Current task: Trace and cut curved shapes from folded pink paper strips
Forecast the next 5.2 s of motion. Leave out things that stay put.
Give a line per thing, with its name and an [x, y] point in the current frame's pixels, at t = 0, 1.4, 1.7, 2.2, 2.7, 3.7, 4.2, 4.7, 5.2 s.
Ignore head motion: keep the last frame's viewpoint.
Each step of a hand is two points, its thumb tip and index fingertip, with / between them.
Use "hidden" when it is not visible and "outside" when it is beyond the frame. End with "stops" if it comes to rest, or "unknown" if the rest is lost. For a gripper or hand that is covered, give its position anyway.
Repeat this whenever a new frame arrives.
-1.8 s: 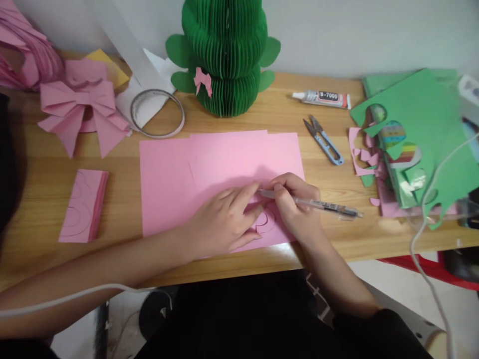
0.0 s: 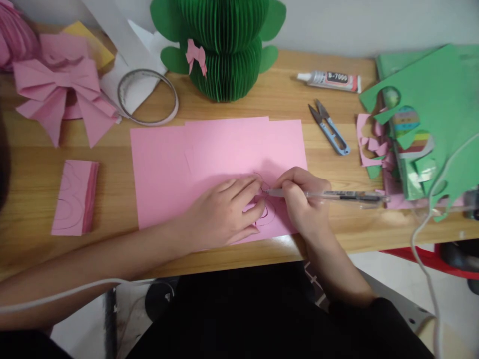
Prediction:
clear gel pen: [323, 195] [319, 194] [347, 192] [335, 212] [328, 210] [335, 217] [339, 219] [338, 225] [338, 230]
left hand: [257, 227]/[259, 202] [259, 224]/[257, 203] [259, 218]/[257, 201] [260, 222]/[262, 203] [259, 233]/[265, 206] [260, 232]/[265, 205] [258, 233]/[265, 207] [258, 236]/[266, 209] [258, 237]/[267, 209]
right hand: [287, 183]/[277, 195] [280, 184]/[270, 193] [315, 166]/[293, 180] [299, 192]/[287, 201] [290, 192]/[280, 200] [298, 198]/[286, 205] [300, 200]/[288, 208] [299, 202]/[289, 210] [300, 206]/[290, 211]

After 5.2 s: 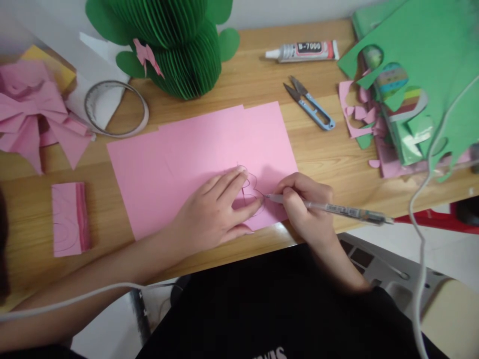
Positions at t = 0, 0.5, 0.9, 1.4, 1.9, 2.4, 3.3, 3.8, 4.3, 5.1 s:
clear gel pen: [326, 208] [329, 214] [330, 214] [330, 219] [331, 221] [331, 220] [339, 222] [333, 243] [316, 238] [320, 231]
left hand: [252, 229]/[257, 199] [252, 226]/[258, 200] [252, 226]/[257, 201] [248, 211]/[259, 201] [248, 211]/[261, 202] [248, 210]/[262, 201] [248, 212]/[261, 202] [251, 213]/[260, 202] [251, 213]/[259, 203] [258, 203]/[254, 186]
right hand: [287, 191]/[278, 198] [289, 193]/[279, 202] [290, 196]/[279, 204] [289, 198]/[280, 206] [291, 200]/[281, 209] [289, 200]/[280, 210] [294, 200]/[284, 208] [292, 204]/[282, 206] [289, 210]/[268, 195] [284, 201]/[268, 199]

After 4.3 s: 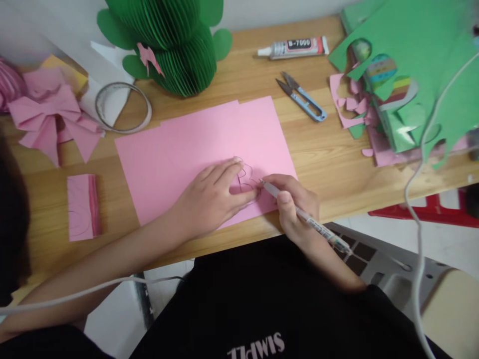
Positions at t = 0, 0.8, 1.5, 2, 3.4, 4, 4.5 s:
clear gel pen: [305, 217] [310, 212] [319, 221] [317, 222] [310, 221] [322, 229] [318, 227]
left hand: [247, 200]/[255, 192] [253, 191]/[250, 176] [250, 190]/[250, 177] [250, 190]/[250, 177] [252, 189]/[252, 178] [250, 190]/[249, 177] [252, 187]/[247, 179]
right hand: [279, 192]/[262, 182] [275, 184]/[263, 186] [282, 195]/[271, 199] [277, 195]/[268, 199] [275, 192]/[263, 187] [279, 194]/[271, 197] [277, 197]/[267, 201]

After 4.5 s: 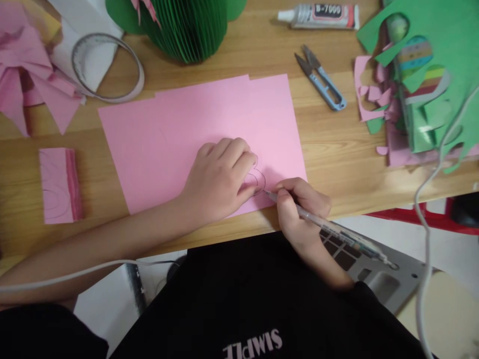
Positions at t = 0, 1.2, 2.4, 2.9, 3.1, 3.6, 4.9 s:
clear gel pen: [326, 226] [321, 227] [316, 230] [313, 233] [308, 235] [302, 234] [313, 224]
right hand: [283, 191]/[272, 195] [277, 193]/[268, 198] [273, 196]/[263, 199] [270, 199]/[261, 201] [266, 200]/[257, 202] [261, 201]/[254, 205] [278, 187]/[265, 182]

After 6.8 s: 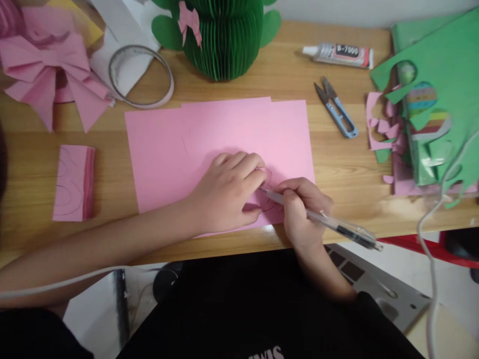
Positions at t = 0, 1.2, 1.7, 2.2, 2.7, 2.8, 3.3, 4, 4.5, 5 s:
clear gel pen: [320, 218] [337, 227] [335, 231] [327, 226] [327, 223] [326, 222] [325, 220] [333, 226] [323, 224] [315, 221]
right hand: [288, 192]/[273, 193] [297, 201]/[281, 205] [295, 204]/[278, 210] [288, 204]/[271, 210] [287, 203]/[272, 208] [287, 203]/[271, 208] [290, 203]/[275, 208] [299, 203]/[282, 205] [296, 198]/[280, 199] [286, 194]/[271, 194]

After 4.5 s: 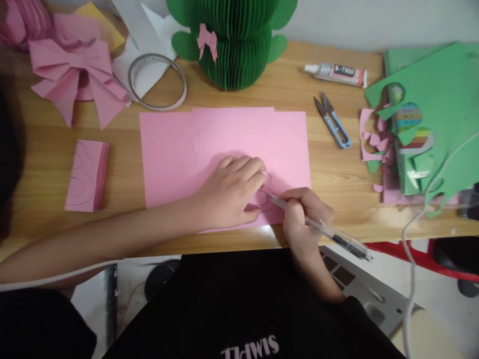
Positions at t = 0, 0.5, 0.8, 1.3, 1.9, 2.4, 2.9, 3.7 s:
clear gel pen: [316, 224] [309, 221] [317, 224] [308, 223] [322, 224] [325, 226] [284, 195] [302, 185]
folded pink paper strip with traced curves: [265, 197] [265, 199] [265, 197] [264, 199] [266, 195] [265, 196] [269, 184] [273, 197]
left hand: [258, 203]/[260, 189] [259, 205]/[260, 189] [259, 203]/[260, 189] [258, 205]/[260, 189] [259, 204]/[260, 189] [257, 205]/[260, 188] [235, 164]/[256, 156] [243, 213]/[249, 202]
right hand: [293, 200]/[279, 200] [284, 196]/[270, 196] [291, 199]/[277, 199] [284, 198]/[269, 196] [290, 205]/[274, 206] [293, 200]/[278, 203] [266, 187]/[275, 165] [280, 186]/[294, 168]

